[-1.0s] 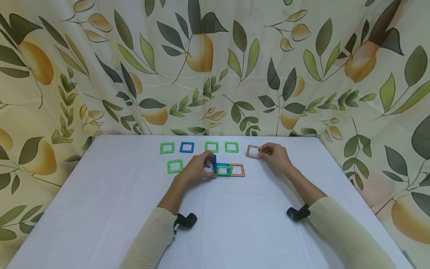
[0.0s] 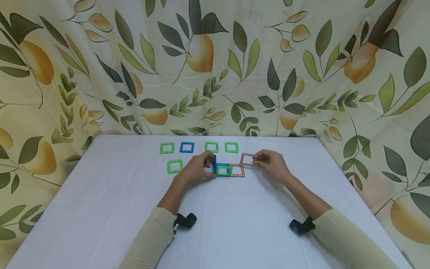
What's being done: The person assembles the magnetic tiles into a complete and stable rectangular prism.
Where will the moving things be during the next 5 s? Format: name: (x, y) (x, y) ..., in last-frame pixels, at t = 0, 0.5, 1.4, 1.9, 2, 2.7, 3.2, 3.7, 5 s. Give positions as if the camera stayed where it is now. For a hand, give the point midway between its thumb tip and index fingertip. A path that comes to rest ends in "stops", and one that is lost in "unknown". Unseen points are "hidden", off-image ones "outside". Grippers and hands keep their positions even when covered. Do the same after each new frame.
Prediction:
orange square magnetic tile: (248, 160) (246, 165) (239, 170) (238, 171) (238, 171) (238, 171) (237, 173) (231, 179) (213, 183)
right hand: (262, 161) (260, 166) (255, 171) (253, 172) (253, 172) (250, 174) (245, 179) (238, 185) (227, 190)

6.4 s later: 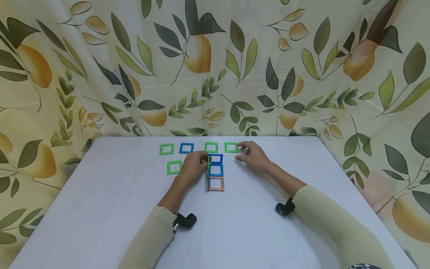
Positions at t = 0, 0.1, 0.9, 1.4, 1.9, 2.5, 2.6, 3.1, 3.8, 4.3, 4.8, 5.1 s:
green square magnetic tile: (231, 148) (231, 148) (231, 148) (231, 148) (232, 147) (235, 148) (235, 148) (237, 148) (239, 150) (237, 154) (233, 158) (230, 158)
right hand: (244, 151) (244, 151) (244, 145) (243, 145) (243, 146) (246, 147) (246, 147) (247, 151) (250, 153) (247, 158) (242, 162) (239, 163)

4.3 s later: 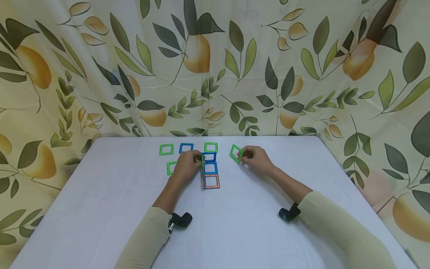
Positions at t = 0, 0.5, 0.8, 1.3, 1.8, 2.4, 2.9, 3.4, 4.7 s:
green square magnetic tile: (236, 154) (232, 158) (230, 158) (224, 160) (221, 162) (218, 163) stops
right hand: (247, 158) (242, 162) (239, 163) (234, 167) (229, 169) stops

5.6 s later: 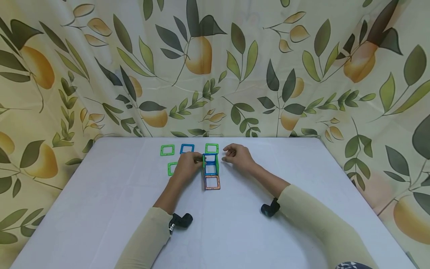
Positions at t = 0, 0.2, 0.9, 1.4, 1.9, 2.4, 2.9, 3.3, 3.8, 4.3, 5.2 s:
green square magnetic tile: (212, 149) (212, 149) (212, 149) (212, 149) (212, 148) (213, 149) (215, 147) (217, 147) (217, 148) (219, 147) (223, 149)
right hand: (231, 155) (231, 153) (229, 150) (227, 148) (224, 146) (225, 148) (227, 148) (229, 149) (230, 149) (231, 149) (232, 153)

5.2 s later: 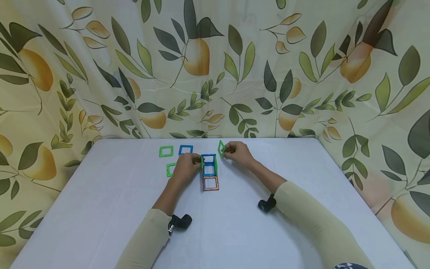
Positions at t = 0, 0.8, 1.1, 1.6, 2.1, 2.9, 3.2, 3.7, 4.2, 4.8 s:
green square magnetic tile: (222, 149) (221, 154) (222, 155) (223, 159) (224, 164) (222, 171) (221, 174) (219, 176) (217, 178) (215, 180)
right hand: (231, 153) (230, 159) (230, 161) (231, 166) (232, 171) (231, 179) (230, 183) (228, 185) (225, 186) (224, 187)

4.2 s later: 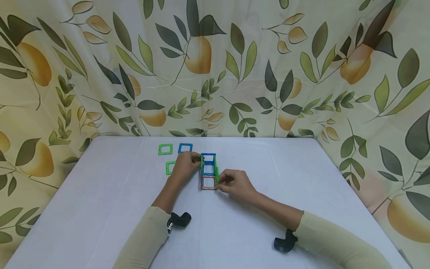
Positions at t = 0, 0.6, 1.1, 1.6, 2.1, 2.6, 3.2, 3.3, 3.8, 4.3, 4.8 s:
green square magnetic tile: (216, 164) (216, 164) (215, 164) (216, 164) (216, 164) (216, 164) (218, 166) (218, 165) (218, 166) (218, 168) (221, 174)
green square magnetic tile: (217, 177) (216, 179) (215, 179) (215, 179) (216, 179) (215, 181) (215, 182) (215, 182) (215, 182) (213, 183) (208, 185)
left hand: (210, 160) (211, 160) (210, 160) (210, 160) (210, 160) (211, 160) (211, 160) (210, 159) (198, 160) (186, 162) (182, 164)
right hand: (225, 185) (223, 186) (222, 186) (222, 187) (223, 186) (230, 174) (228, 165) (228, 164) (229, 163) (231, 164) (233, 171)

